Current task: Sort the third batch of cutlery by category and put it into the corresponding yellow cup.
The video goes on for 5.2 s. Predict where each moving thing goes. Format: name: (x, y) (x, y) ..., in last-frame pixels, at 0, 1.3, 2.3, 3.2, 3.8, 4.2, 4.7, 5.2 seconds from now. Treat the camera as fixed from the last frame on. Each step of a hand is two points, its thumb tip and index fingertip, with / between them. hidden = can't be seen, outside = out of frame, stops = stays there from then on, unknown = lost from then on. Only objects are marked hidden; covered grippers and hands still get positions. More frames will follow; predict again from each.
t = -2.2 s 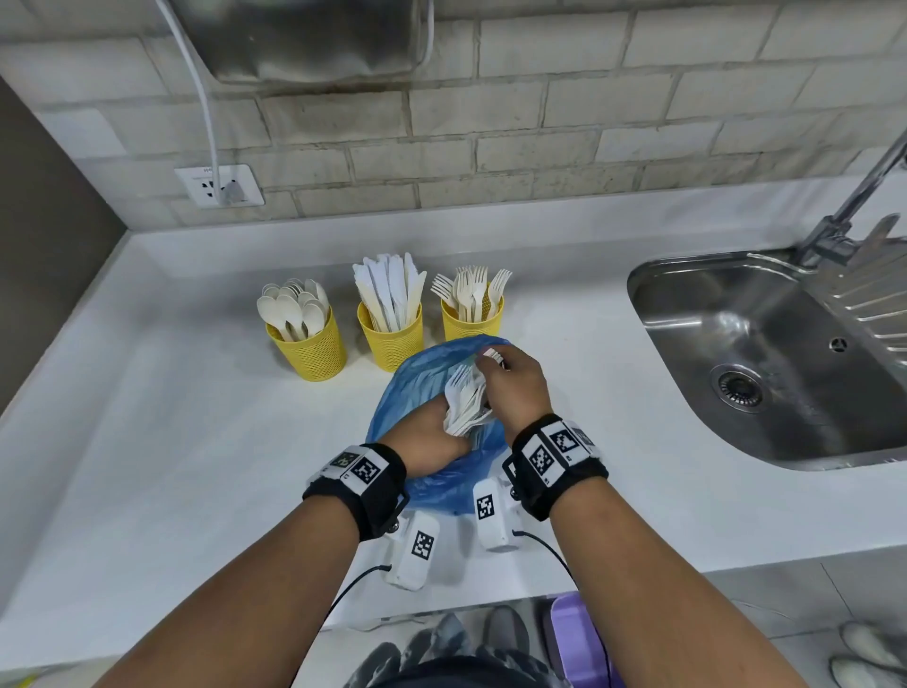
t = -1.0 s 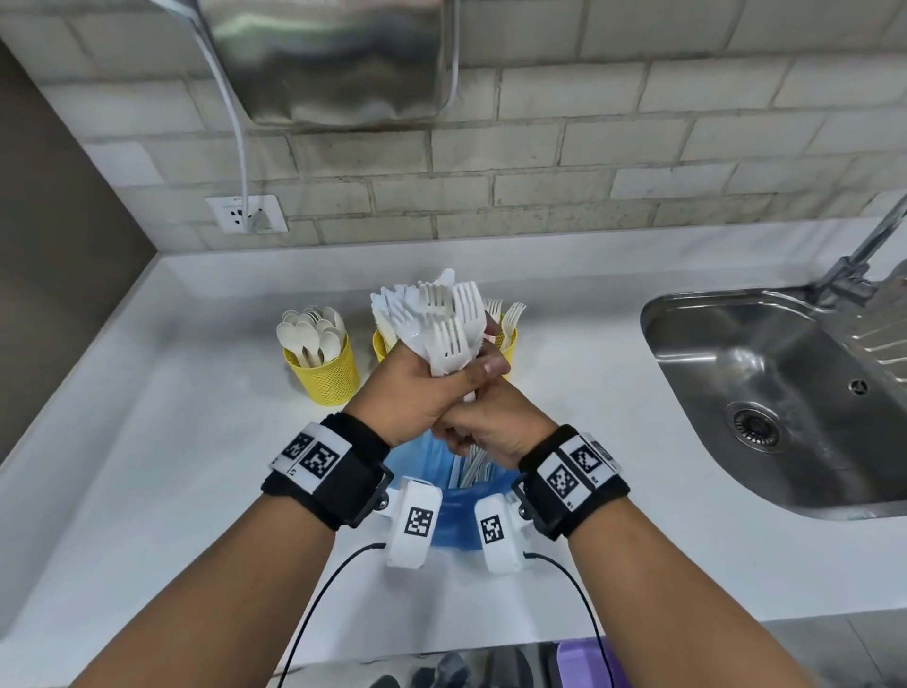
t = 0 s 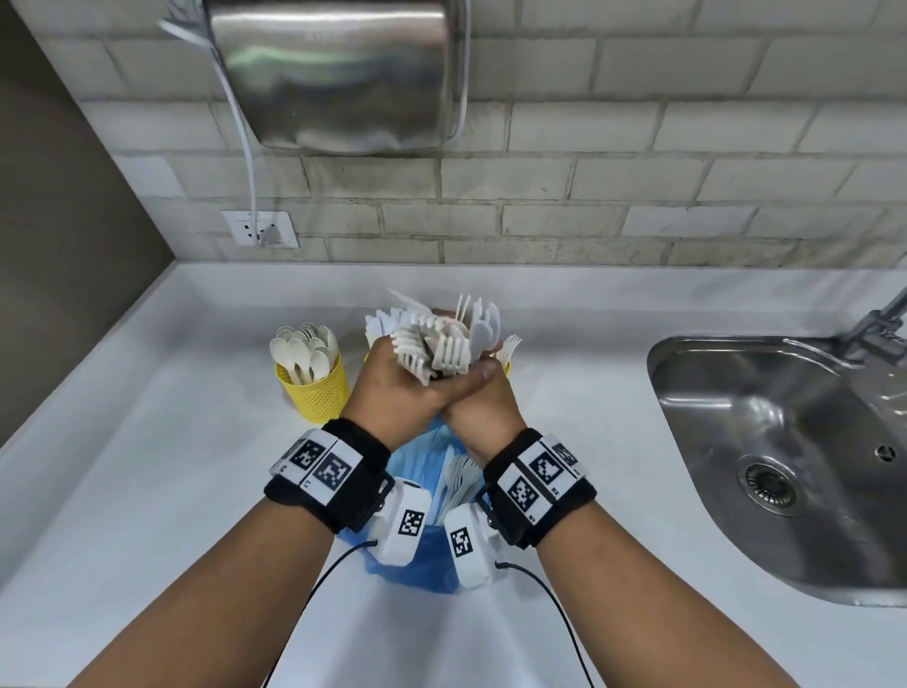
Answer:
bunch of white plastic cutlery, mostly forks: (444, 352) (321, 378) (311, 378) (325, 382) (321, 381) (324, 379) (321, 376) (316, 379)
bunch of white plastic knives: hidden hidden (395, 320) (394, 318) (500, 285) (397, 254) (402, 252) (420, 264)
left hand: (485, 368)/(478, 340) (353, 392)/(364, 363) (346, 398)/(362, 387) (360, 398)/(373, 386) (357, 405)/(369, 398) (359, 404)/(371, 396) (353, 399)/(367, 390) (348, 400)/(362, 387)
right hand: (418, 366)/(407, 354) (359, 349)/(364, 339) (357, 319)/(352, 318) (370, 307)/(371, 334) (509, 264)/(486, 267) (384, 271)/(362, 282) (368, 278)/(366, 280) (392, 264)/(389, 281)

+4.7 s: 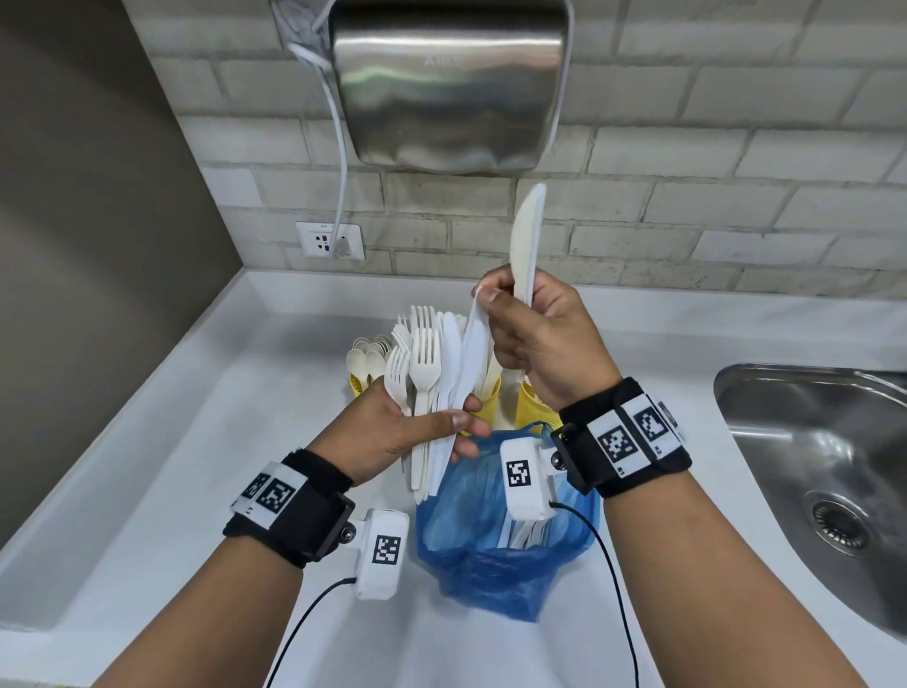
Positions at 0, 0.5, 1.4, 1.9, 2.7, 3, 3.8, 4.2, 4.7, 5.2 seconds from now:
bunch of white plastic cutlery, mostly forks: (428, 392) (423, 394) (424, 381) (426, 385) (423, 379) (424, 383) (425, 374) (421, 374) (420, 370) (428, 366)
bunch of white plastic knives: (524, 272) (538, 285) (505, 309) (489, 291) (525, 299) (584, 305) (524, 286) (507, 298) (566, 324) (521, 285)
left hand: (461, 416)/(472, 407) (455, 417)/(466, 404) (460, 401)/(469, 390) (461, 405)/(468, 396) (459, 392)/(468, 378) (463, 398)/(473, 389) (462, 384)/(469, 381) (459, 383)/(467, 374) (459, 386)/(473, 367) (461, 373)/(481, 375)
right hand: (485, 296)/(487, 299) (507, 283)/(505, 300) (477, 331)/(478, 345) (464, 309)/(470, 330) (503, 297)/(488, 323) (590, 279)/(567, 285) (484, 293)/(489, 309) (472, 307)/(469, 334) (580, 292)/(558, 305) (476, 298)/(471, 302)

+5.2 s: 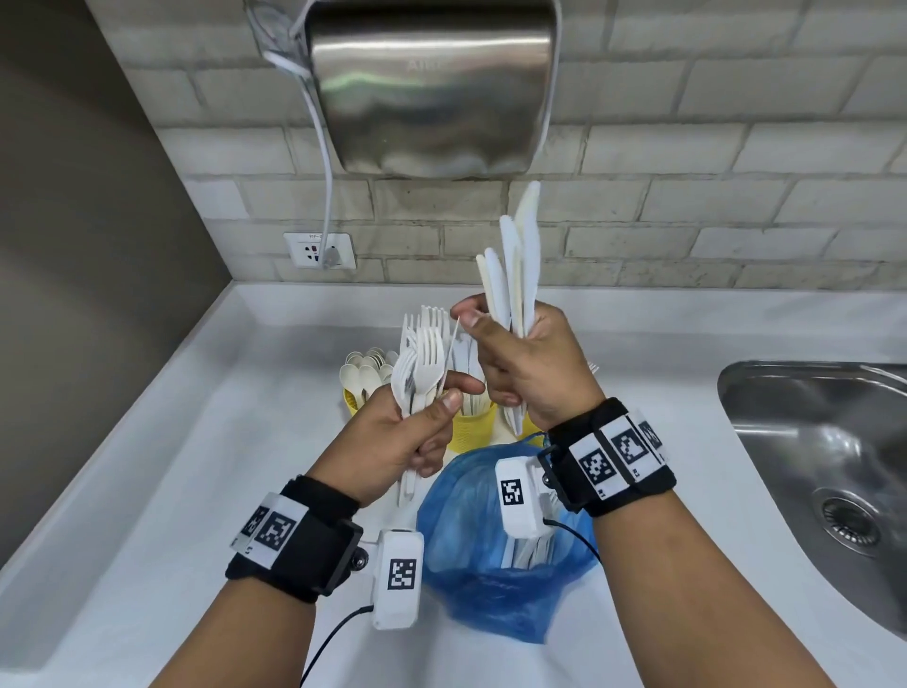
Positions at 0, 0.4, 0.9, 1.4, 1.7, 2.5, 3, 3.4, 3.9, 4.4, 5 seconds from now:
bunch of white plastic cutlery, mostly forks: (421, 386) (420, 381) (422, 369) (432, 366) (404, 369) (451, 414) (398, 393) (400, 394) (446, 379) (376, 365) (394, 345)
bunch of white plastic knives: (516, 298) (526, 300) (549, 315) (539, 313) (564, 334) (576, 339) (564, 289) (492, 315) (551, 336) (544, 347) (498, 361)
left hand: (456, 393)/(477, 393) (454, 385)/(468, 392) (447, 378)/(458, 386) (450, 375)/(464, 375) (440, 371)/(465, 341) (455, 407)/(448, 368) (435, 367)/(462, 372) (440, 360)/(458, 371) (433, 380)/(439, 349) (457, 358)/(397, 391) (413, 313)/(442, 359)
right hand: (469, 313)/(464, 317) (477, 319)/(488, 320) (499, 314)/(516, 341) (495, 311)/(478, 329) (552, 301)/(538, 319) (570, 306)/(550, 327) (522, 268)/(500, 307) (444, 318)/(451, 343) (502, 336)/(513, 387) (486, 339)/(480, 381) (444, 364)/(430, 374)

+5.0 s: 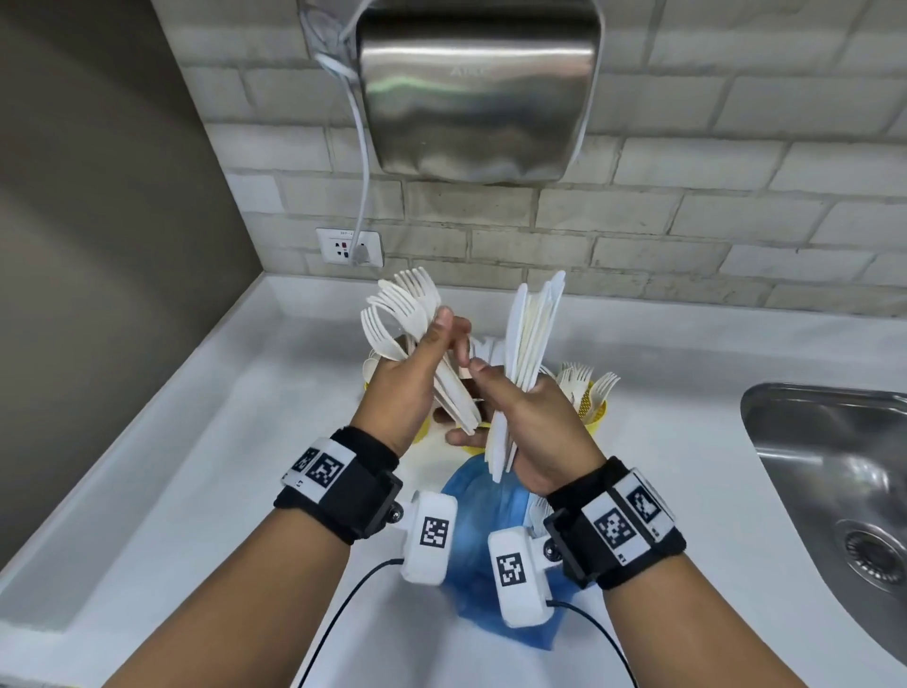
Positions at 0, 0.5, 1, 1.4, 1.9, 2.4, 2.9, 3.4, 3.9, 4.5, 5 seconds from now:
bunch of white plastic cutlery, mostly forks: (422, 340) (461, 337) (460, 329) (444, 340) (461, 347) (437, 327) (470, 354) (466, 343) (458, 337) (478, 354) (467, 356)
bunch of white plastic knives: (523, 363) (524, 369) (529, 363) (518, 358) (502, 363) (551, 344) (566, 268) (600, 272) (612, 325) (546, 270) (479, 284)
left hand: (443, 310)/(468, 358) (475, 355)/(492, 367) (473, 351)/(475, 359) (465, 348)/(467, 343) (477, 352)/(486, 383) (453, 338)/(466, 338) (478, 368)/(482, 387) (470, 358)/(475, 385) (467, 351)/(487, 355) (499, 377)/(490, 383) (491, 378)/(501, 341)
right hand: (470, 362)/(455, 372) (461, 390)/(502, 407) (467, 374)/(480, 388) (462, 376)/(472, 390) (457, 394)/(458, 398) (498, 354)/(496, 370) (519, 284)/(522, 294) (552, 279)/(554, 287) (587, 298)/(577, 314) (502, 280)/(504, 306) (464, 321)/(486, 330)

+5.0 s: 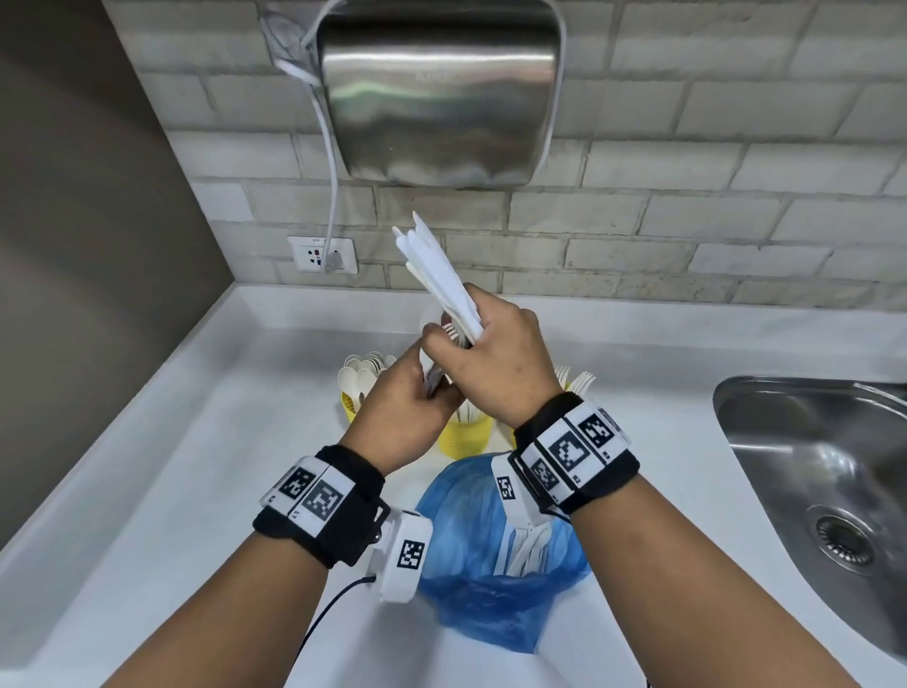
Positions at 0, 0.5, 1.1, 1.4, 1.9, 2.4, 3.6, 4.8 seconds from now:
bunch of white plastic cutlery, mostly forks: (439, 362) (404, 380) (407, 395) (407, 390) (361, 376) (327, 382) (395, 377) (432, 370)
bunch of white plastic knives: (448, 289) (523, 296) (500, 325) (502, 336) (558, 330) (479, 349) (463, 370) hidden
left hand: (465, 382)/(473, 346) (439, 356)/(434, 397) (447, 386)/(472, 389) (443, 374)/(465, 380) (390, 353)/(414, 363) (380, 367)/(367, 398) (441, 387)/(408, 408) (449, 379)/(452, 386)
right hand: (434, 326)/(457, 335) (468, 288)/(487, 337) (441, 314)/(451, 340) (461, 322)/(463, 351) (511, 332)/(508, 355) (444, 353)/(447, 374) (442, 382)/(472, 369) (438, 355)/(421, 322)

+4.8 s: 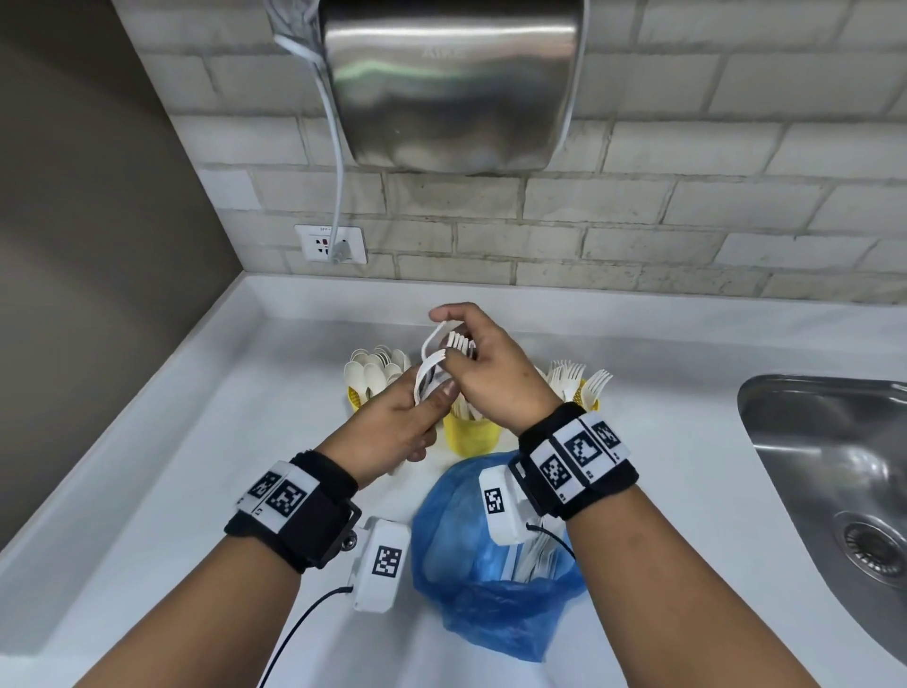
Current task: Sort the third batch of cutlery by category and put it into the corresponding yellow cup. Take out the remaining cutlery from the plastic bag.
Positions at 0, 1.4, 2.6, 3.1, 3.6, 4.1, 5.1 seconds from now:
bunch of white plastic cutlery, mostly forks: (439, 369) (477, 356) (606, 364) (604, 348) (562, 395) stops
left hand: (456, 380)/(459, 388) (501, 407)/(460, 417) (483, 427)/(494, 403) (481, 426)/(492, 412) (475, 420)/(487, 414) (467, 401)/(467, 362) (471, 429)/(455, 394)
right hand: (446, 352)/(428, 317) (466, 318)/(484, 327) (599, 327)/(619, 321) (602, 309)/(635, 308) (558, 367)/(581, 341) (546, 405)/(591, 343) (567, 422)/(603, 368)

